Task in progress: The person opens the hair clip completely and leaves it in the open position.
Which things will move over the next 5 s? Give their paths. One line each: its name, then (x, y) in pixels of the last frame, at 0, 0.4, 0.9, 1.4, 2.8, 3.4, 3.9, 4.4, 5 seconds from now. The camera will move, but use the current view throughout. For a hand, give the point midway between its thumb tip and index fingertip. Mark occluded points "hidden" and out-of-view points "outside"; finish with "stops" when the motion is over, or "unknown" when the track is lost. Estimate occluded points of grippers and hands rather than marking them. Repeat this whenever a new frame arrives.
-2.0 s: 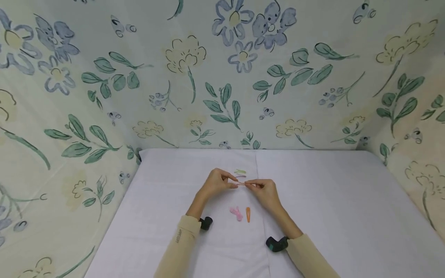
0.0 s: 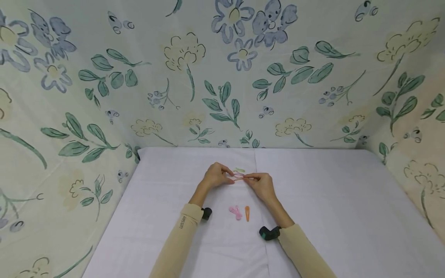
orange snap hair clip: (248, 213) (248, 213) (248, 213) (248, 214) (244, 200) (244, 196) stops
left hand: (237, 180) (236, 181) (237, 196) (238, 208) (241, 200) (244, 196) (244, 193) (241, 195) (241, 196)
right hand: (248, 178) (251, 181) (253, 205) (252, 212) (251, 206) (253, 201) (250, 204) (252, 197) (252, 198)

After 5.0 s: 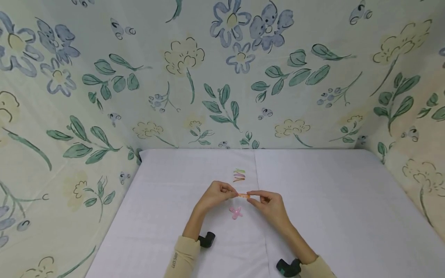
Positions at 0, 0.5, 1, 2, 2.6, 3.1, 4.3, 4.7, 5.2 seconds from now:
orange snap hair clip: (243, 195) (243, 198) (244, 195) (243, 196) (240, 190) (239, 184) stops
left hand: (240, 196) (242, 197) (244, 196) (242, 198) (239, 190) (238, 186) (236, 185) (235, 187) (232, 201)
right hand: (251, 198) (252, 199) (251, 198) (252, 199) (249, 191) (247, 185) (246, 184) (247, 183) (247, 199)

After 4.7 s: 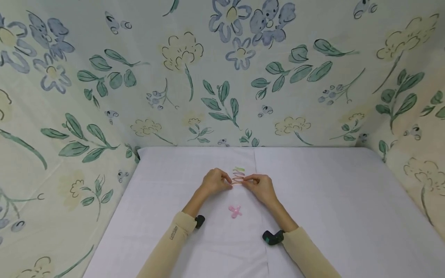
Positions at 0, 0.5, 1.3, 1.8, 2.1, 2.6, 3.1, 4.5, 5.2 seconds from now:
pink snap hair clip: (234, 210) (234, 210) (235, 212) (236, 211) (237, 209) (237, 202) (238, 198) stops
left hand: (235, 186) (231, 200) (235, 212) (235, 210) (235, 210) (238, 198) (241, 197) (238, 203) (239, 198)
right hand: (246, 181) (246, 198) (243, 215) (244, 214) (245, 212) (245, 208) (243, 206) (245, 199) (247, 202)

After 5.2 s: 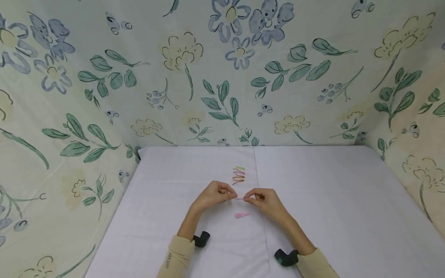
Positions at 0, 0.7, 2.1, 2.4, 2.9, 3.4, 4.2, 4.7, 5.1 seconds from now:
pink snap hair clip: (240, 198) (239, 196) (241, 193) (238, 190) (238, 185) stops
pink snap hair clip: (241, 215) (241, 215) (241, 215) (241, 215) (241, 215) (241, 215) (242, 216) (242, 208) (240, 202)
left hand: (240, 197) (239, 196) (240, 196) (237, 193) (236, 187) (232, 196) (239, 219) (241, 206) (244, 199)
right hand: (248, 200) (248, 197) (249, 195) (247, 190) (246, 185) (249, 187) (252, 216) (251, 213) (247, 209)

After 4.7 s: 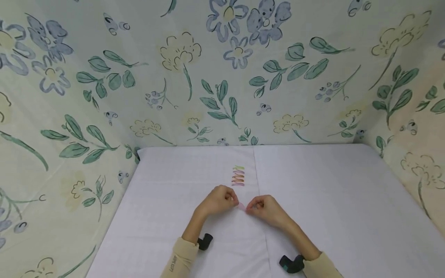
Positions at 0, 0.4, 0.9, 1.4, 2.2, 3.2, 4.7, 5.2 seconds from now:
pink snap hair clip: (242, 207) (240, 201) (240, 204) (240, 205) (242, 199) (242, 196) (238, 193) (237, 190)
left hand: (240, 205) (244, 198) (244, 203) (244, 206) (240, 199) (242, 196) (237, 194) (236, 191)
right hand: (250, 212) (247, 208) (246, 200) (247, 202) (251, 200) (249, 199) (246, 196) (245, 192)

